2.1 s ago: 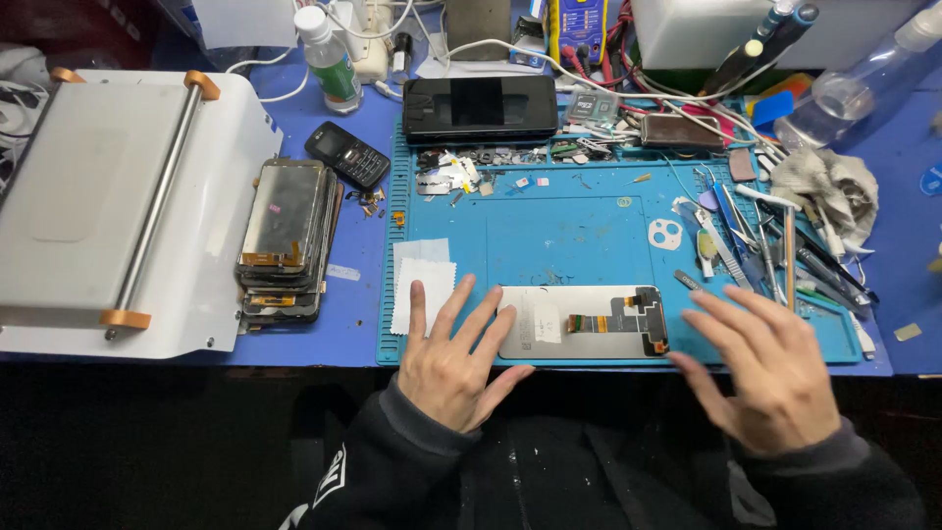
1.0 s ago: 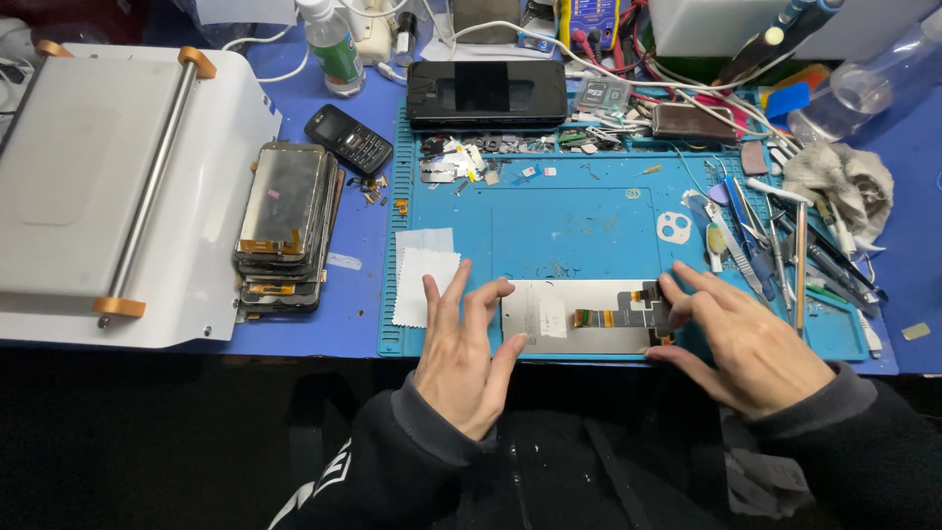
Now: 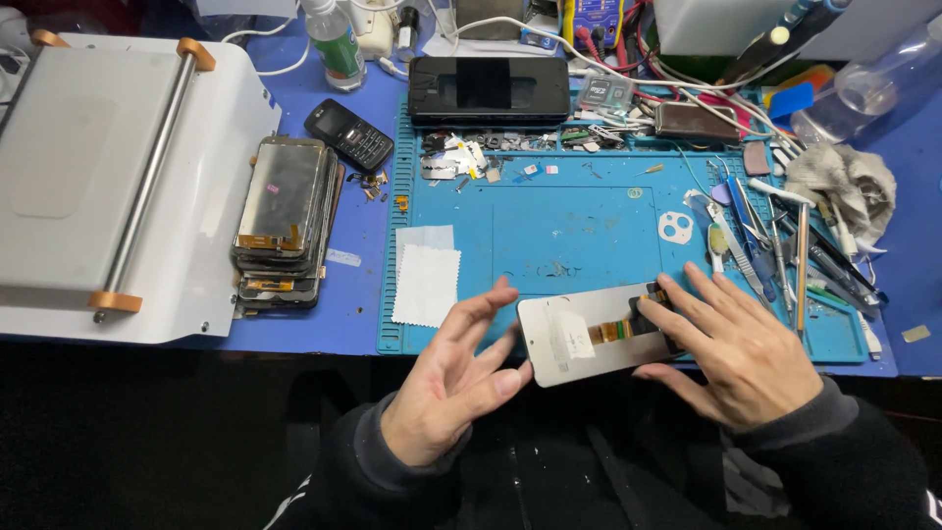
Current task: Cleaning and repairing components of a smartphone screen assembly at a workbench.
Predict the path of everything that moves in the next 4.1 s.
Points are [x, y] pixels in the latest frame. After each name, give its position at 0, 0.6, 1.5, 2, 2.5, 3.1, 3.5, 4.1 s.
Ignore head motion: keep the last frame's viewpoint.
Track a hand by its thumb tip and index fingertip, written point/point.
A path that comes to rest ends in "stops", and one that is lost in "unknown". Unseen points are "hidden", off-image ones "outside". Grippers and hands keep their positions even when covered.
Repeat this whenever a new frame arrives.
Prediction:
smartphone screen assembly: [601, 333] [605, 317] [531, 363] [435, 365] [388, 349] [389, 349] [420, 365] [437, 382]
crumpled gray-white rag: [845, 187] [845, 187] [845, 187] [840, 178] [694, 233] outside [576, 312] outside
left hand: [509, 383]/[508, 292] [503, 378]/[485, 286] [536, 365]/[544, 304] [459, 381]/[457, 308] [433, 381]/[433, 308] [435, 384]/[441, 313] [463, 395]/[470, 324] [472, 407]/[485, 336]
right hand: [645, 370]/[646, 298] [702, 325]/[681, 305] [614, 502]/[622, 458] [829, 199]/[862, 166] [713, 293]/[678, 266] [857, 529]/outside [628, 326]/[589, 310] outside

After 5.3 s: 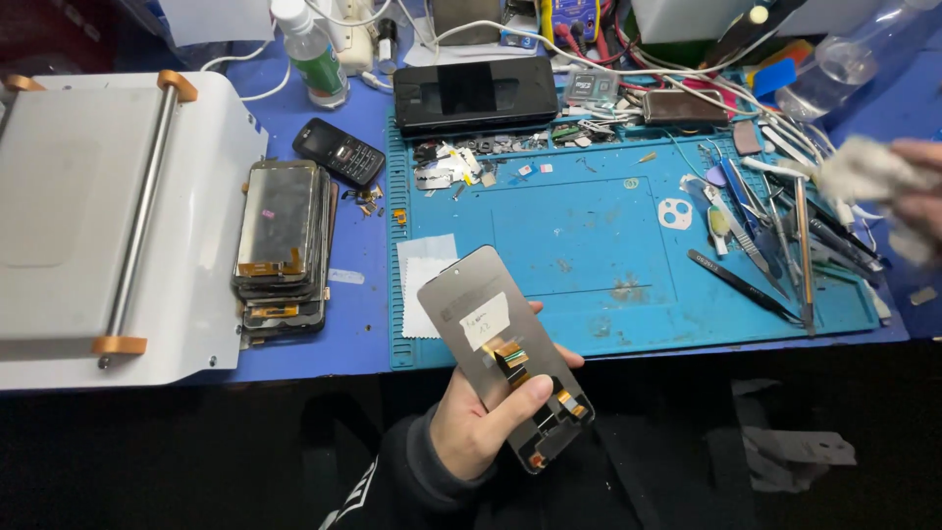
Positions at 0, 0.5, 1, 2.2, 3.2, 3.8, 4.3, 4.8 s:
smartphone screen assembly: [505, 358] [514, 349] [522, 360] [589, 360] [611, 370] [607, 377] [604, 379] [586, 368]
crumpled gray-white rag: [876, 184] [849, 178] [849, 178] [849, 178] [849, 178] [849, 178] [849, 178] hidden
metal-handled scraping blade: [779, 238] [779, 238] [779, 238] [779, 238] [779, 238] [779, 238] [817, 256] [734, 279]
left hand: [542, 383]/[539, 312] [549, 372]/[548, 305] [550, 376]/[554, 321] [494, 414]/[473, 356] [602, 375]/[631, 361] [607, 372]/[641, 346] [601, 365]/[621, 339] [589, 356]/[600, 338]
right hand: [890, 179]/[898, 139] outside/[877, 456] [876, 409]/[864, 483] [634, 339]/[649, 284] [872, 283]/[886, 244] [874, 275]/[895, 272] [831, 287]/[853, 284] [756, 277]/[759, 273]

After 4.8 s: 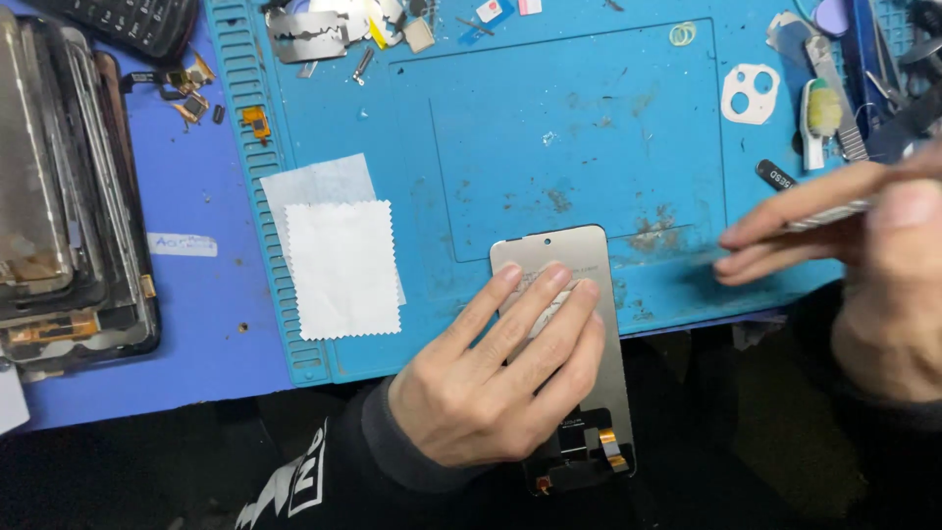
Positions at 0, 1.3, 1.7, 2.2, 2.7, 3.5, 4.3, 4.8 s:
metal-handled scraping blade: [839, 213] [722, 275] [730, 290] [729, 295] [731, 294] [735, 302] [744, 297] [750, 310]
left hand: [568, 337]/[588, 311] [563, 330]/[566, 306] [564, 332]/[569, 311] stops
right hand: [870, 200]/[872, 188] [627, 236]/[680, 245] [637, 258]/[687, 257] [622, 238]/[678, 255] [619, 246]/[674, 256] [628, 240]/[682, 249] [633, 247]/[681, 260] [637, 251]/[687, 265]

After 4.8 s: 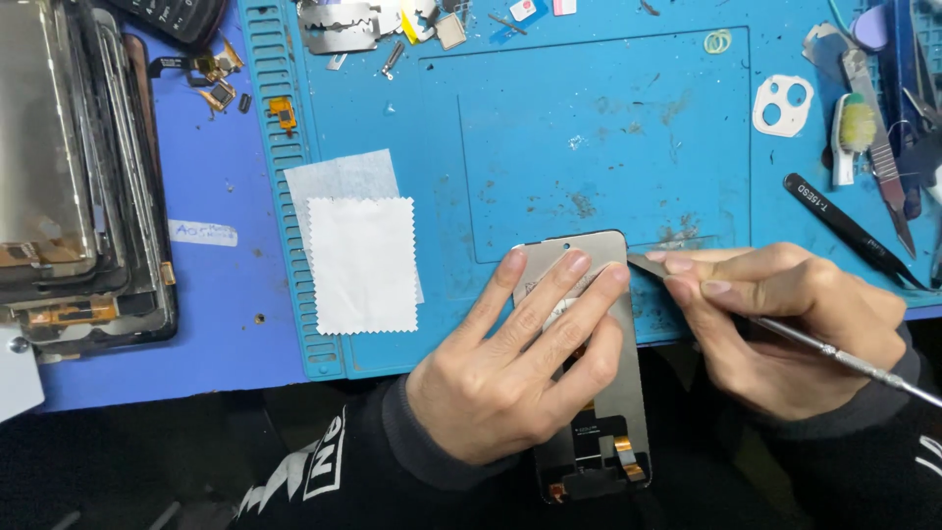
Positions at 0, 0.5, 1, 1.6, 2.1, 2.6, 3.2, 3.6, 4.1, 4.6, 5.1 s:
metal-handled scraping blade: [802, 339] [802, 325] [796, 311] [808, 279] [802, 273] [808, 282] [822, 270] [814, 290] [826, 292] [816, 298] [833, 294]
right hand: [671, 261]/[725, 279] [673, 259]/[725, 273] [664, 245]/[719, 263] [688, 243]/[739, 259] [687, 232]/[749, 253] [691, 240]/[752, 265] [700, 237]/[759, 250] [690, 240]/[748, 245] [696, 251]/[749, 260] [686, 243]/[739, 255] [696, 252]/[753, 258]

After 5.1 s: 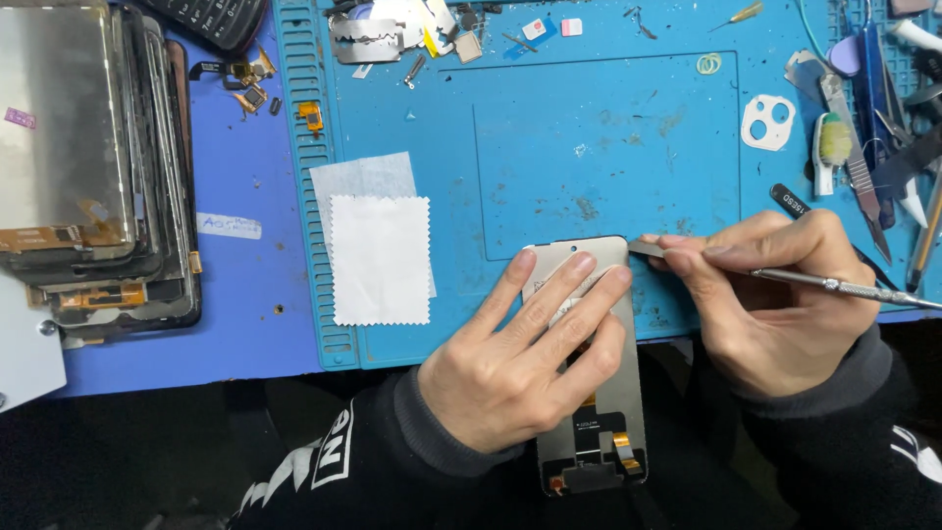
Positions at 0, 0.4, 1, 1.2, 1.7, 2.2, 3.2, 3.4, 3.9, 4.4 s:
metal-handled scraping blade: [810, 280] [810, 287] [810, 278] [811, 284] [816, 281] [826, 266] [805, 244] [803, 213] [794, 214] [785, 213]
right hand: [688, 247]/[739, 249] [684, 249]/[736, 252] [680, 238]/[738, 242] [685, 244]/[733, 250] [685, 243]/[738, 254] [703, 233]/[760, 243] [681, 222]/[728, 231] [678, 217]/[727, 218] [680, 208]/[732, 211] [673, 210]/[721, 213]

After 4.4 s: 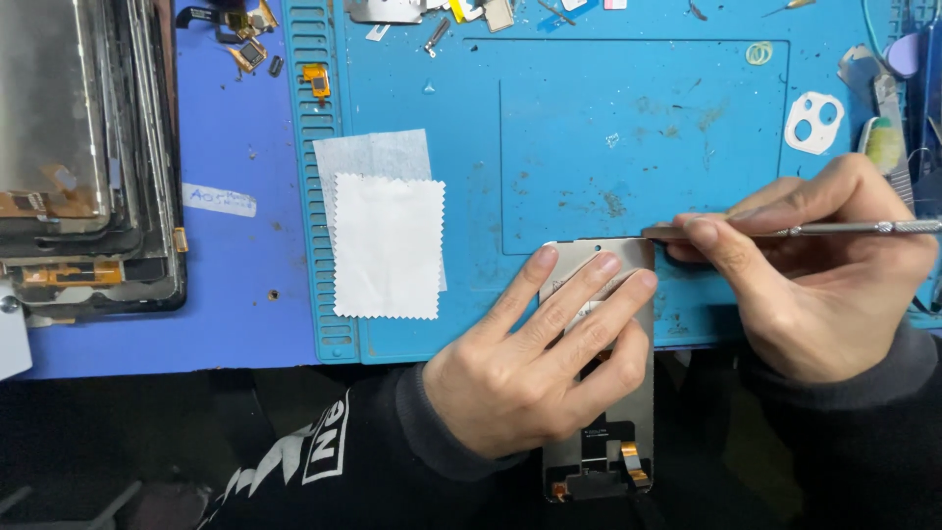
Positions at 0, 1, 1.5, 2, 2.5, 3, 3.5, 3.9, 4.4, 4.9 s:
smartphone screen assembly: [599, 370] [607, 358] [609, 367] [609, 365] [606, 367] [598, 395] [591, 379] stops
metal-handled scraping blade: [839, 228] [892, 214] [902, 230] [882, 207] [886, 221] [865, 222] [840, 227] [828, 227] [823, 222] [816, 214]
left hand: [617, 349]/[618, 329] [618, 365]/[623, 340] [623, 373]/[624, 350] [622, 371]/[623, 348] [622, 372]/[625, 350] [611, 370]/[617, 342] [609, 363]/[610, 336] [615, 361]/[607, 341] stops
right hand: [710, 216]/[764, 223] [712, 223]/[746, 225] [725, 235]/[754, 236] [711, 230]/[747, 226] [708, 238]/[744, 238] [700, 235]/[741, 237] [706, 225]/[763, 230] [696, 221]/[754, 226] stops

